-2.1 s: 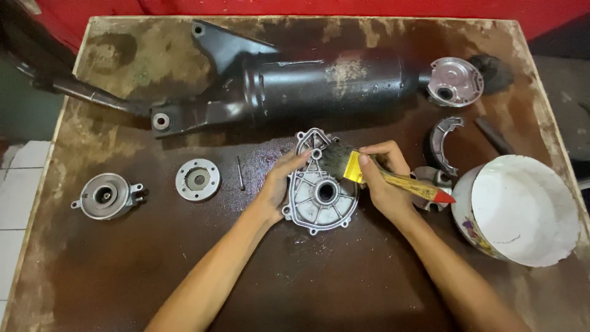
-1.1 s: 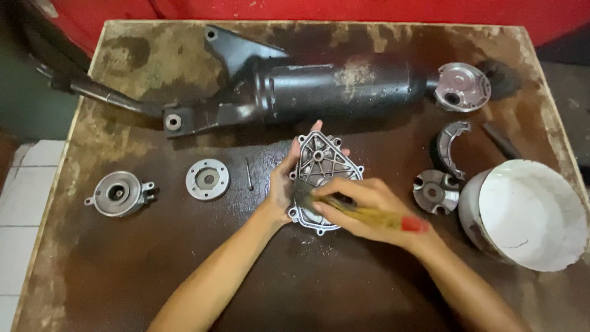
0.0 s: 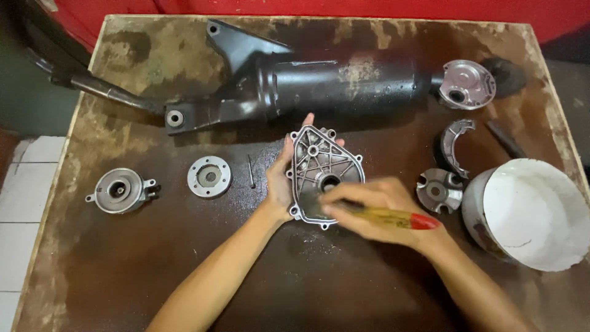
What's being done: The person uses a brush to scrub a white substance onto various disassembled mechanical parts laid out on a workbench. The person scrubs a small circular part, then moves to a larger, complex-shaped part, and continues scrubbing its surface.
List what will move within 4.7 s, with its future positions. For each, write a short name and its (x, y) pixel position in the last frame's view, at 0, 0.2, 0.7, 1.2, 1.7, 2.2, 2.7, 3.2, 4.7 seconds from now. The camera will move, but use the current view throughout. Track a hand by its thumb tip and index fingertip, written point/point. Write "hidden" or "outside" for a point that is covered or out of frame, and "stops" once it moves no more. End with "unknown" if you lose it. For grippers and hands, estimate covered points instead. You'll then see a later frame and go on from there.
yellow paintbrush with red tip: (372, 214) (375, 216) (374, 200) (535, 228) (566, 212) (394, 193) (370, 184) (367, 198) (387, 200)
left hand: (284, 133)/(312, 114) (286, 134)/(313, 117) (280, 137)/(321, 123) (272, 142)/(345, 133) (269, 142)/(347, 134) (288, 144)/(339, 149) (289, 140)/(348, 146) (286, 139)/(341, 135) (289, 143)/(337, 134)
right hand: (329, 205)/(325, 195) (334, 201)/(330, 190) (356, 177)/(360, 168) (476, 172)/(482, 160) (536, 205)/(542, 201) (348, 168)/(352, 159) (328, 170)/(328, 161) (330, 179)/(329, 171) (349, 179)/(348, 170)

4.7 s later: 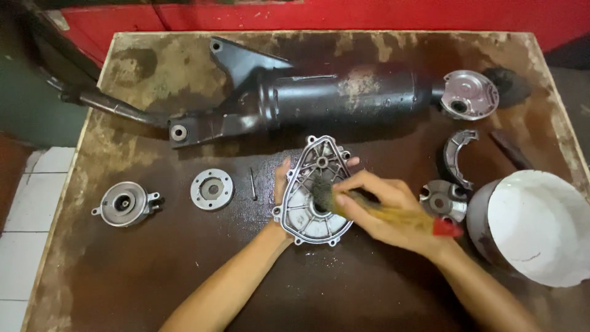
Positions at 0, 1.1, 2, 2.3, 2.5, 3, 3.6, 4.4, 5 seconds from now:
silver ribbed gearbox cover: (315, 194) (327, 194) (333, 205) (330, 202) (331, 203) stops
yellow paintbrush with red tip: (385, 212) (384, 203) (384, 193) (394, 208) (403, 208) (404, 219) (403, 191) (360, 196) (363, 205)
left hand: (287, 155)/(335, 145) (314, 160)/(339, 171) (321, 177)/(315, 162) (320, 257)/(309, 169) (321, 262)/(310, 174) (318, 258)/(304, 176) (315, 257)/(306, 174) (316, 258)/(302, 170) (316, 259)/(302, 169)
right hand: (347, 191)/(346, 181) (343, 196)/(338, 185) (350, 186)/(349, 181) (363, 194)/(364, 188) (369, 194)/(371, 191) (371, 197)/(373, 194) (364, 186)/(363, 180) (327, 194)/(324, 187) (331, 198)/(329, 189)

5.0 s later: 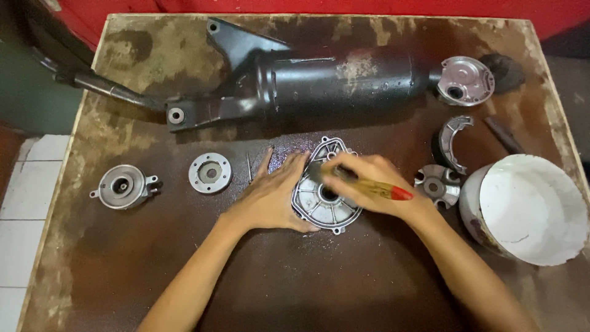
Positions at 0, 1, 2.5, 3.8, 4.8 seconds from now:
yellow paintbrush with red tip: (360, 184) (390, 179) (354, 181) (357, 172) (401, 199)
right hand: (328, 178)/(326, 170) (356, 175)/(356, 165) (324, 174)/(325, 166) (326, 167)/(325, 160) (362, 187)/(364, 179)

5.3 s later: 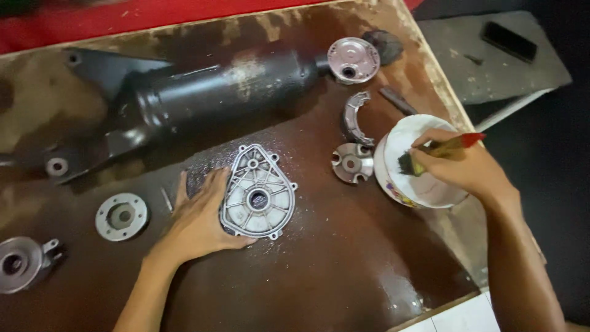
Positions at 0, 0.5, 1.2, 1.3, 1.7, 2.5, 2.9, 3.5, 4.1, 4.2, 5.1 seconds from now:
yellow paintbrush with red tip: (442, 151) (302, 177) (284, 187) (284, 169) (277, 187) (301, 185) (317, 166) (318, 184) (315, 177) (315, 166) (312, 179)
right hand: (414, 157)/(417, 155) (270, 187)/(265, 179) (253, 189)/(251, 183) (254, 186)/(253, 185) (244, 178)/(242, 173) (270, 181)/(267, 175) (285, 168)/(285, 167) (285, 184)/(283, 181) (284, 199)/(282, 193) (283, 168)/(283, 167) (276, 178)/(279, 175)

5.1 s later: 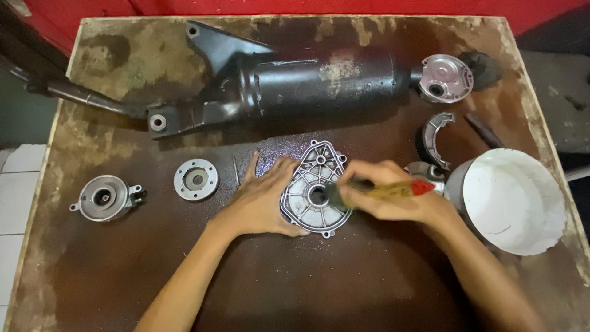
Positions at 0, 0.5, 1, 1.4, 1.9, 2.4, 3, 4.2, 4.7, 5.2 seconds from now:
yellow paintbrush with red tip: (380, 191) (364, 180) (349, 182) (339, 203) (338, 202) (338, 196) (339, 202) (340, 195) (338, 193) (344, 187)
right hand: (345, 182)/(346, 179) (331, 169)/(331, 164) (316, 179)/(314, 175) (311, 202)/(307, 199) (306, 193)/(305, 189) (307, 187)/(307, 182) (309, 195)/(306, 187) (305, 208)/(301, 199) (305, 199)/(301, 190) (313, 175)/(311, 166)

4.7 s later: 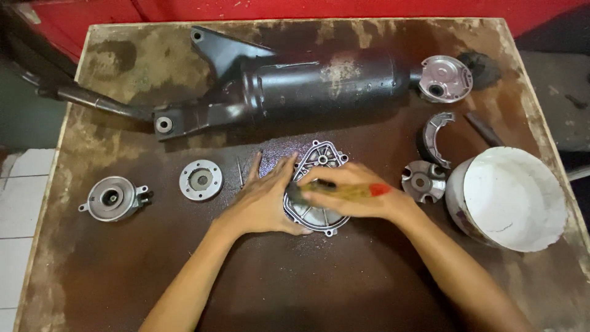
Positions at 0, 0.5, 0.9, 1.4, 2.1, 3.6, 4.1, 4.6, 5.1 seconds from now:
yellow paintbrush with red tip: (338, 192) (344, 186) (349, 168) (342, 175) (341, 181) (363, 191) (366, 202) (373, 204) (382, 200)
right hand: (306, 197)/(301, 189) (314, 174)/(311, 165) (318, 168)/(312, 163) (312, 171)/(310, 160) (320, 163)/(318, 154) (332, 195)/(322, 183) (332, 204)/(325, 193) (347, 194)/(337, 183) (354, 184)/(349, 171)

